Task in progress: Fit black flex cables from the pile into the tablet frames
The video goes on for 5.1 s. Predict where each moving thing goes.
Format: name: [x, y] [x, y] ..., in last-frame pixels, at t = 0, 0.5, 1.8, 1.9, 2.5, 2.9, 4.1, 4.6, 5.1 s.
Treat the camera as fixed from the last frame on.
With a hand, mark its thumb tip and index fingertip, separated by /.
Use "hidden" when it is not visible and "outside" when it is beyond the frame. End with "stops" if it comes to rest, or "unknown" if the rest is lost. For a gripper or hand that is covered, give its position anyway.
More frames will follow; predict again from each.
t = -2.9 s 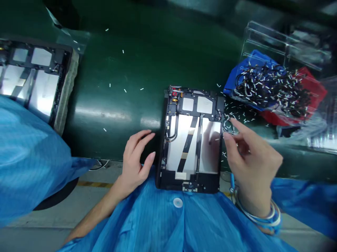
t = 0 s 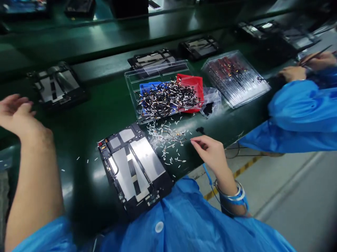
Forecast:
black tablet frame with silver panels: [153, 62] [153, 62] [153, 62] [153, 62] [153, 62] [153, 62] hidden hidden [73, 192]
curved black flex cable: hidden [172, 141] [165, 138] [165, 140] [166, 138] [160, 147] [170, 124] [171, 129] [176, 132]
left hand: [41, 103]/[35, 88] [158, 148]/[166, 145] [165, 148]/[170, 152] [164, 149]/[171, 152] [159, 148]/[168, 142] [160, 151]/[166, 135] unknown
right hand: [193, 141]/[189, 142] [185, 141]/[183, 143] [165, 148]/[160, 149] [167, 145]/[161, 147] [172, 137]/[168, 139] [161, 149]/[157, 151] [174, 126]/[168, 126] [173, 126]/[170, 127] [172, 129]/[176, 121]

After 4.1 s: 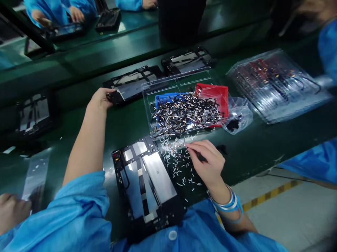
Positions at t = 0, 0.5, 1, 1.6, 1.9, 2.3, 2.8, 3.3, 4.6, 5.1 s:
black tablet frame with silver panels: hidden hidden [83, 211] [150, 187] [139, 194] [139, 194] [139, 194] [139, 194] hidden hidden
curved black flex cable: [185, 144] [186, 149] [191, 154] [108, 213] [108, 209] [109, 212] [110, 209] [112, 205] hidden hidden
right hand: [189, 147]/[183, 147] [188, 146]/[184, 147] [187, 150]/[192, 142] [102, 227]/[110, 209] [106, 215]/[105, 204] [107, 210]/[108, 207] [107, 202]/[112, 200] [114, 199]/[110, 191] [169, 184]/[164, 174] [198, 159]/[197, 159]

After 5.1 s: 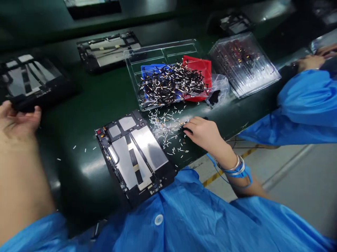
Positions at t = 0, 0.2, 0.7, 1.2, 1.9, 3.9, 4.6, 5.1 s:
black tablet frame with silver panels: [110, 50] [110, 50] [110, 50] [110, 50] [110, 50] hidden [140, 160] [140, 160]
curved black flex cable: hidden [180, 125] [183, 128] [154, 144] [152, 142] hidden [103, 179] [110, 171]
right hand: [186, 129]/[185, 131] [185, 127]/[185, 131] [190, 130]/[189, 136] [160, 144]/[155, 143] [154, 146]/[150, 147] [167, 120]/[165, 121] [102, 178]/[103, 171] [107, 169]/[106, 169]

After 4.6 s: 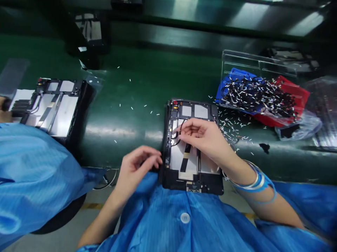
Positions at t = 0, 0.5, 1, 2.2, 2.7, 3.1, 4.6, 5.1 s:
black tablet frame with silver panels: [192, 146] [192, 146] [192, 146] [192, 146] [192, 146] [192, 146] [192, 146] [179, 110]
curved black flex cable: [177, 139] [177, 137] [178, 137] [179, 132] [178, 131] [178, 129] [178, 133] [157, 94]
left hand: [158, 159]/[163, 161] [162, 155]/[169, 144] [163, 152]/[170, 142] [172, 157]/[174, 143] [173, 158]/[176, 141] [176, 157]/[178, 139] [161, 154]/[162, 143] [147, 127]/[146, 111]
right hand: [179, 137]/[179, 132] [178, 133]/[176, 133] [177, 130]/[180, 133] [187, 134]/[182, 131] [188, 122]/[181, 121] [180, 119]/[182, 119] [217, 140]/[219, 135] [244, 137]/[236, 117]

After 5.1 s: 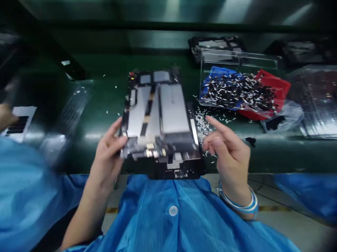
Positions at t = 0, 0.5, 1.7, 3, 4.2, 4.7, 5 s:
black tablet frame with silver panels: [156, 113] [139, 39] [78, 38] stops
black tablet frame with silver panels: [217, 50] [217, 50] [217, 50] [217, 50] [217, 50] [161, 50] [165, 44]
curved black flex cable: hidden hidden hidden [209, 132] [209, 123] [226, 113] [225, 115]
left hand: [126, 133]/[126, 117] [139, 44]/[143, 46] [210, 135]/[216, 126] [202, 138]/[212, 136] [203, 122]/[200, 122] [138, 36]/[135, 41] [142, 40]/[144, 39]
right hand: [212, 135]/[207, 117] [226, 161]/[223, 162] [235, 154]/[237, 157] [214, 133]/[209, 131] [216, 127]/[209, 125] [228, 118]/[225, 113] [229, 118]/[225, 114]

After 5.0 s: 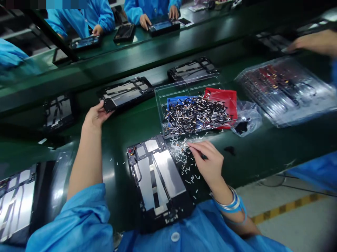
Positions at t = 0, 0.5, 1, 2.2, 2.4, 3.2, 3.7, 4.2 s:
black tablet frame with silver panels: [126, 93] [112, 120] [131, 217] [151, 191] stops
curved black flex cable: [186, 145] [192, 145] [178, 145] [129, 194] [133, 193] [133, 189] [136, 188] [137, 186]
left hand: [105, 100]/[106, 99] [98, 131]/[95, 131] [140, 249]/[134, 237] [123, 204]/[124, 192] [128, 198]/[126, 191] [136, 221]/[132, 200] [139, 219]/[138, 196] [140, 219]/[140, 198]
right hand: [191, 147]/[185, 145] [195, 146]/[190, 144] [179, 150]/[175, 144] [125, 186]/[130, 183] [128, 186]/[130, 184] [134, 178]/[136, 181] [133, 177]/[135, 179] [145, 180]/[137, 176]

